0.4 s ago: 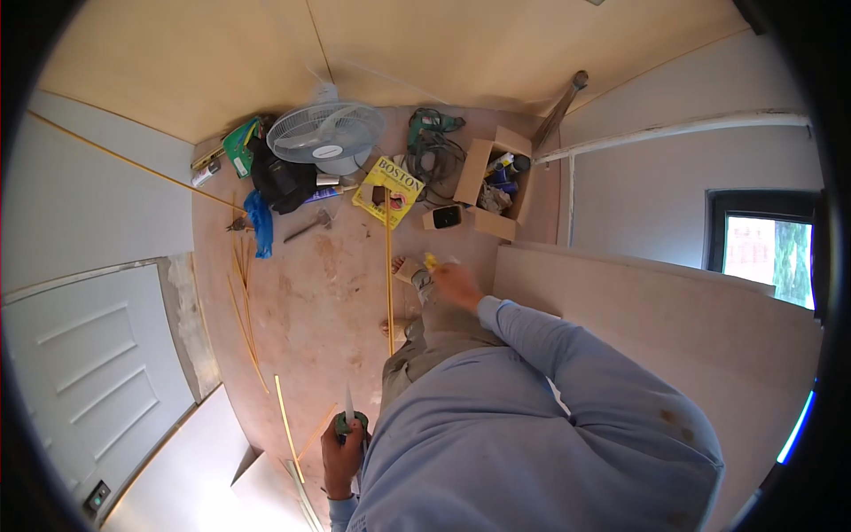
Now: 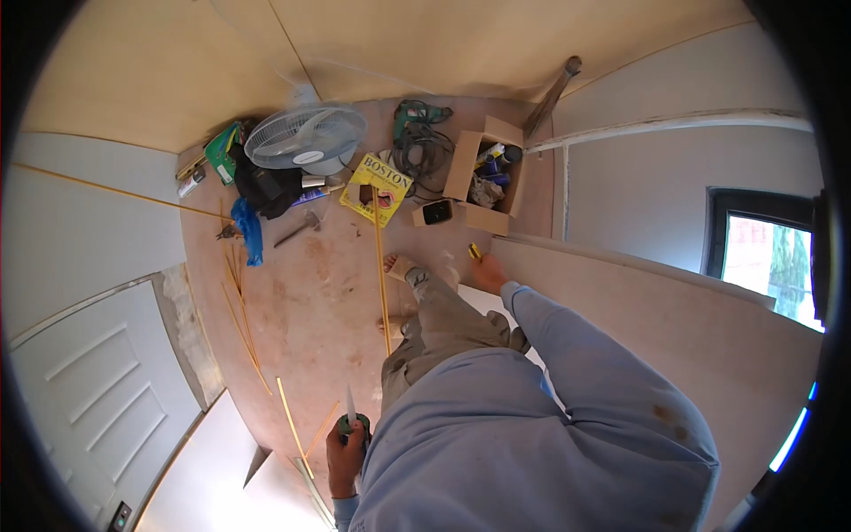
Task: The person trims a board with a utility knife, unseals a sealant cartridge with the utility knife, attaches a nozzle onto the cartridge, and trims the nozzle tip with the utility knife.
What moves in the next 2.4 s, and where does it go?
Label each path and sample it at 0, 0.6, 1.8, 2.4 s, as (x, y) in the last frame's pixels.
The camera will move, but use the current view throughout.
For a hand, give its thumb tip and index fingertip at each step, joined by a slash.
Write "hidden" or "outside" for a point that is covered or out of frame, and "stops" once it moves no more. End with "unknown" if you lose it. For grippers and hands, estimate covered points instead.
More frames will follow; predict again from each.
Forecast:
caulking gun with green sealant cartridge and nozzle: (352, 426) (349, 405) (339, 470) (305, 479)
yellow utility knife: (475, 253) (508, 217) hidden hidden
left hand: (357, 422)/(361, 424) (352, 395)/(359, 401) (330, 462)/(344, 457) (289, 475)/(299, 466)
right hand: (473, 258)/(478, 265) (513, 217)/(513, 225) (389, 231)/(397, 237) (329, 269)/(338, 267)

